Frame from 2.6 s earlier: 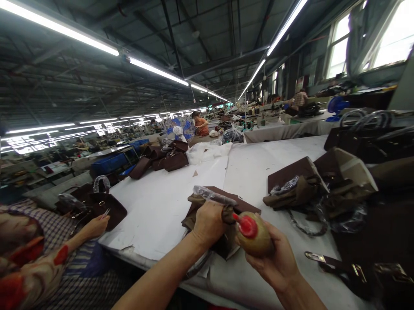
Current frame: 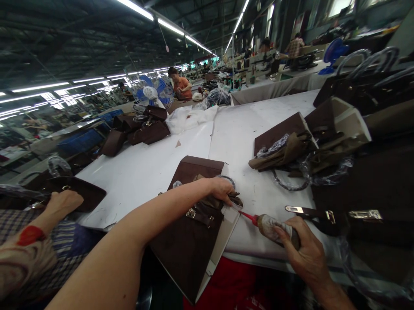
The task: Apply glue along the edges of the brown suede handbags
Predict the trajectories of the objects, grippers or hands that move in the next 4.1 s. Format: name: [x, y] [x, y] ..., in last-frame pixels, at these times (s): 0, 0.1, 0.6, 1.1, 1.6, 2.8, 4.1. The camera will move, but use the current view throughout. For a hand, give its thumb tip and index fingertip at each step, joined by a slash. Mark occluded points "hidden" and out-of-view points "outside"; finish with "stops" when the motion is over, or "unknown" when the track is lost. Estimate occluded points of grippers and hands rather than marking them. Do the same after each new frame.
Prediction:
glue bottle with red nozzle: [274, 229] [273, 232] [274, 232] [274, 231] [270, 242] [267, 248] [263, 261]
right hand: [276, 226]/[280, 230] [276, 227]/[280, 230] [276, 228]/[279, 233] [276, 230]/[279, 232] [273, 237]/[276, 241] [270, 250]/[271, 254] [265, 265]/[265, 264]

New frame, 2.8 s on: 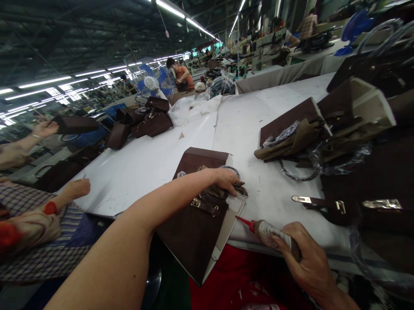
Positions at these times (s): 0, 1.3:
glue bottle with red nozzle: [272, 236] [268, 248]
right hand: [275, 238]/[277, 242] [270, 252]/[270, 251]

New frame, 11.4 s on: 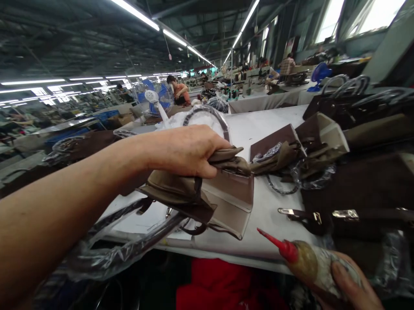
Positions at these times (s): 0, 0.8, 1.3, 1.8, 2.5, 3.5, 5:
glue bottle with red nozzle: hidden [283, 253] [273, 238] [272, 234] [270, 228] [272, 232] [273, 245]
brown suede handbag with olive lining: [204, 196] [210, 216] [210, 212] [210, 212] [209, 213] [210, 216] [210, 220]
left hand: [210, 168]/[212, 168] [226, 195]/[223, 190] [225, 192]/[222, 189] [226, 190]/[221, 187] [225, 193]/[223, 189] [225, 198]/[223, 195] [220, 207]/[222, 204]

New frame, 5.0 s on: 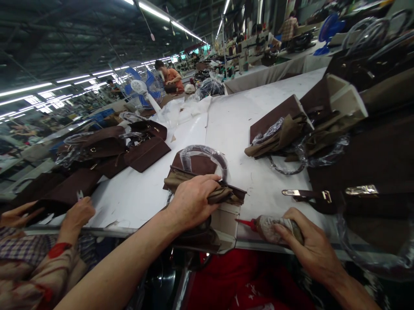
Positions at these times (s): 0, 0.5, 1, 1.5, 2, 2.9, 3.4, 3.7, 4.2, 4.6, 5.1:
glue bottle with red nozzle: [276, 230] [274, 228] [274, 241] [276, 233] [275, 239] [274, 254] [281, 247] [276, 252] [281, 255] [278, 255] [279, 261]
brown suede handbag with olive lining: [206, 211] [207, 214] [207, 217] [206, 218] [205, 220] [203, 236] [202, 243] [200, 245] stops
left hand: [216, 196]/[217, 193] [216, 198]/[218, 194] [216, 200]/[218, 196] [217, 200]/[218, 196] [218, 201]/[218, 196] [208, 212]/[214, 207] [203, 223]/[213, 217] [200, 229]/[213, 219] [191, 244]/[208, 225] [190, 246]/[206, 228] [193, 242]/[207, 226]
right hand: [276, 222]/[283, 228] [277, 224]/[282, 232] [277, 227]/[282, 237] [278, 230]/[281, 236] [278, 233]/[282, 239] [279, 245]/[280, 250] [281, 243]/[284, 245] [280, 245]/[285, 254] stops

